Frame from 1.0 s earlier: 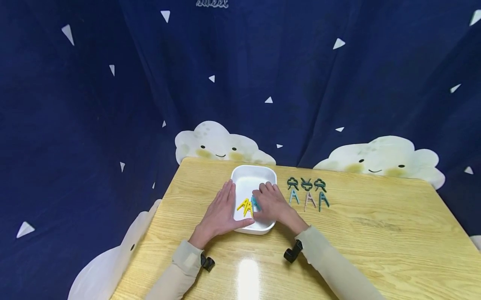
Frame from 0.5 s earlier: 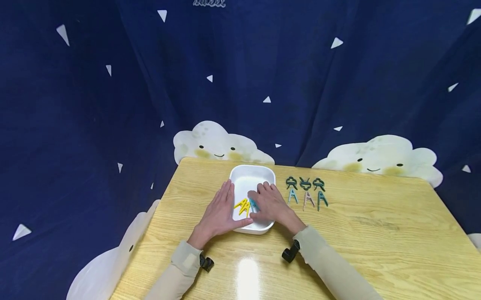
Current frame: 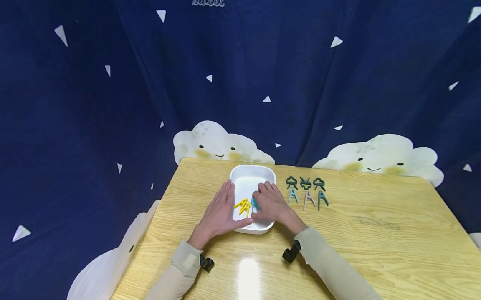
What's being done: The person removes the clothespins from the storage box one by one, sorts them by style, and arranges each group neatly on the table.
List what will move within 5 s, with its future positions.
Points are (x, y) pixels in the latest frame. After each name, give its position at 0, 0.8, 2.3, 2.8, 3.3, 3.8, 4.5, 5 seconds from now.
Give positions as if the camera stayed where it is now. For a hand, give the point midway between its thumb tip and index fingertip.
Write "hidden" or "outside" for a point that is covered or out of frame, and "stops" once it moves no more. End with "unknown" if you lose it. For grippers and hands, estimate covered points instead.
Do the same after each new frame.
bright blue clothespin: (255, 203) (254, 202) (292, 200) (295, 209) stops
right hand: (255, 207) (253, 203) (292, 202) (296, 212) (295, 215) (287, 203) (256, 204) (245, 208)

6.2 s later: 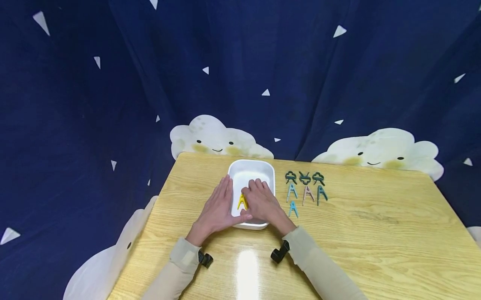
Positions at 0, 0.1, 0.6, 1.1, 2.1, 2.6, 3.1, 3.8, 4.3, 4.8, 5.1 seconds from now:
yellow clothespin: (242, 201) (242, 201) (242, 203) (241, 202) (242, 202) (244, 199) (254, 197) (279, 198) (297, 203) (310, 208) (311, 208)
right hand: (247, 203) (247, 204) (244, 204) (246, 205) (245, 205) (243, 200) (255, 199) (279, 200) (298, 204) (311, 210) (311, 209)

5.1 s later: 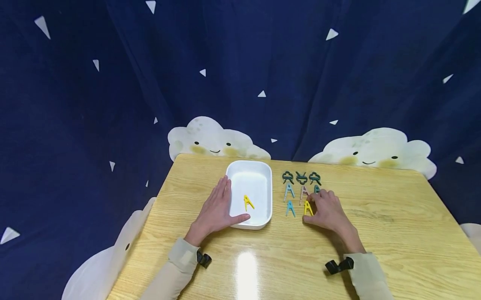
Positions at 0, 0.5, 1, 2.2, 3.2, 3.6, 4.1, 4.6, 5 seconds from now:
right hand: (308, 208) (305, 207) (278, 201) (250, 205) stops

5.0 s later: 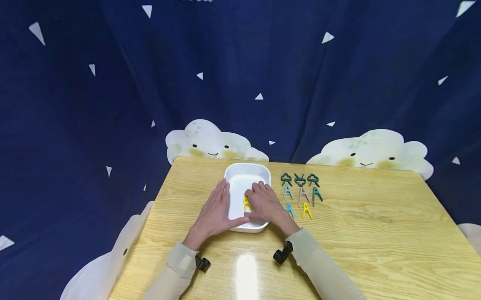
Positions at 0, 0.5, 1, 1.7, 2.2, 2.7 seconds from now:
yellow clothespin: (247, 203) (245, 202) (255, 201) (292, 203) (316, 208) (321, 210)
right hand: (248, 207) (246, 203) (257, 203) (293, 205) (316, 209) (322, 211)

